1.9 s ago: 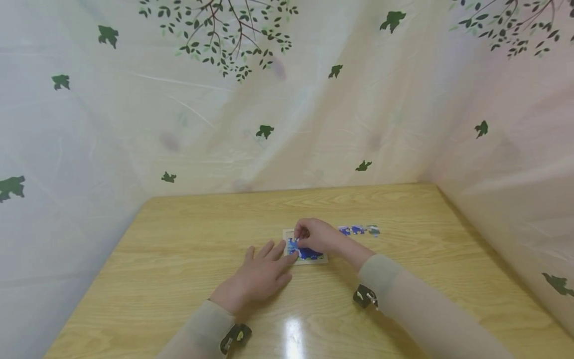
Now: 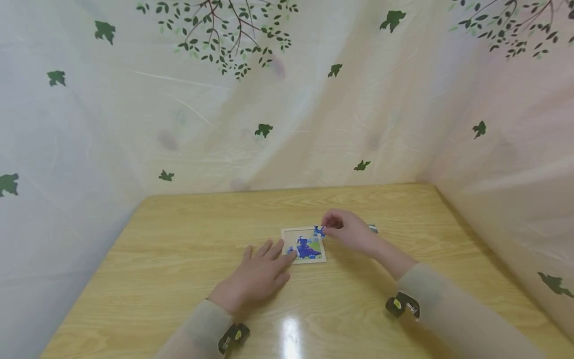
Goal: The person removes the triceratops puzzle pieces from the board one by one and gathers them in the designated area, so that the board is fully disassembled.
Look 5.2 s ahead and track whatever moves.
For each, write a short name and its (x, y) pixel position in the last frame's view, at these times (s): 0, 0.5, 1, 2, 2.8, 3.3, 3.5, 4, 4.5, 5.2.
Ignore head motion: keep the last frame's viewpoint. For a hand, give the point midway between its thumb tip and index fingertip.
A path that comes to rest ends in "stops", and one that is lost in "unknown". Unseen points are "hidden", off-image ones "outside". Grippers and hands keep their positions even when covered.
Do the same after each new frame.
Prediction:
light blue and dark blue puzzle piece: (319, 231) (340, 232) (348, 242) (347, 246) (346, 246) (347, 248) (347, 247) (346, 248) (347, 248) hidden
right hand: (323, 228) (343, 230) (350, 238) (349, 243) (349, 242) (350, 245) (349, 244) (349, 245) (349, 242) (318, 233)

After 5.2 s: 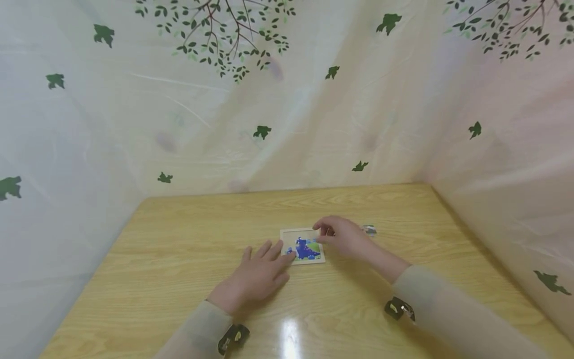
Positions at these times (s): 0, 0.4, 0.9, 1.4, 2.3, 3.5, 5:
dark blue cross-shaped puzzle piece: (301, 244) (301, 244) (302, 244) (301, 244) (302, 243) (302, 242) (336, 232)
right hand: (316, 234) (303, 236) (302, 240) (302, 241) (303, 242) (303, 238) (337, 226)

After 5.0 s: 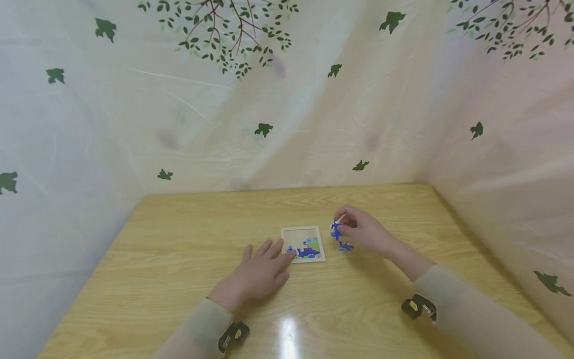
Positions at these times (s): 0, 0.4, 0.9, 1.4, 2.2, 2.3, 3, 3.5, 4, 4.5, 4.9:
dark blue cross-shaped puzzle piece: (336, 230) (355, 234) (365, 239) (363, 246) (361, 248) (361, 248) (361, 247) stops
right hand: (338, 225) (355, 227) (364, 234) (363, 241) (364, 245) (364, 245) (364, 244) (353, 233) (329, 233) (314, 239) (312, 241)

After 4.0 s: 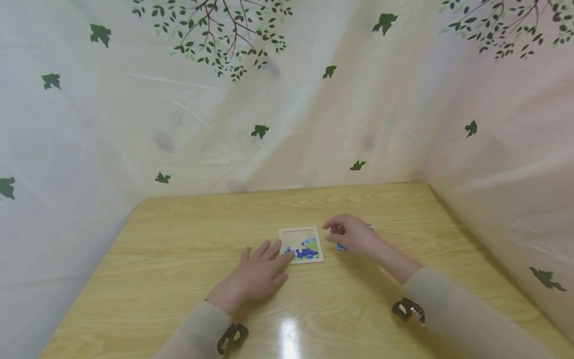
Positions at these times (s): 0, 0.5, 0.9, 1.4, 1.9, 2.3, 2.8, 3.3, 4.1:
right hand: (326, 233) (312, 240) (309, 241) (310, 243) (309, 242) (308, 242) (308, 242) (308, 241) (318, 229)

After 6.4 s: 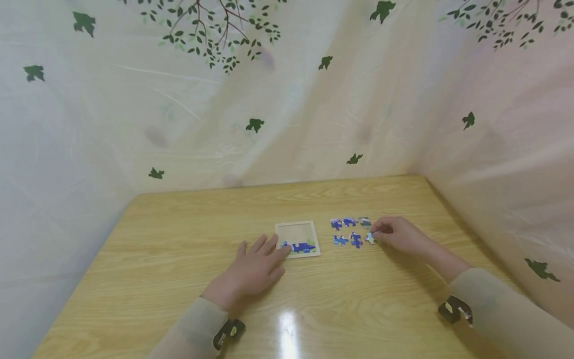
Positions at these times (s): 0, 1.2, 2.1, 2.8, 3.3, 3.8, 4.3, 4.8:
right hand: (371, 235) (370, 236) (366, 226) (323, 231) (308, 242) stops

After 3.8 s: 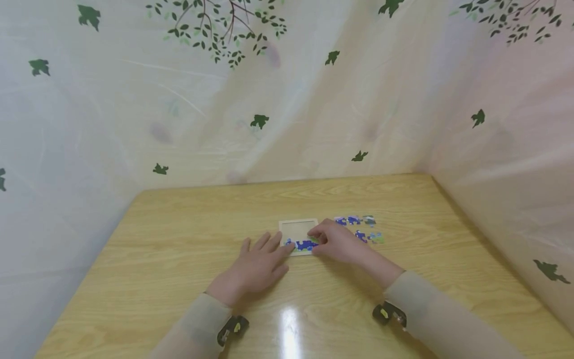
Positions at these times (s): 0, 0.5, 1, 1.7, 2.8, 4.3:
blue and green corner puzzle piece: (312, 245) (312, 245) (312, 244) (311, 244) (312, 243) (375, 237)
right hand: (311, 243) (314, 244) (314, 244) (314, 243) (313, 236) (377, 230)

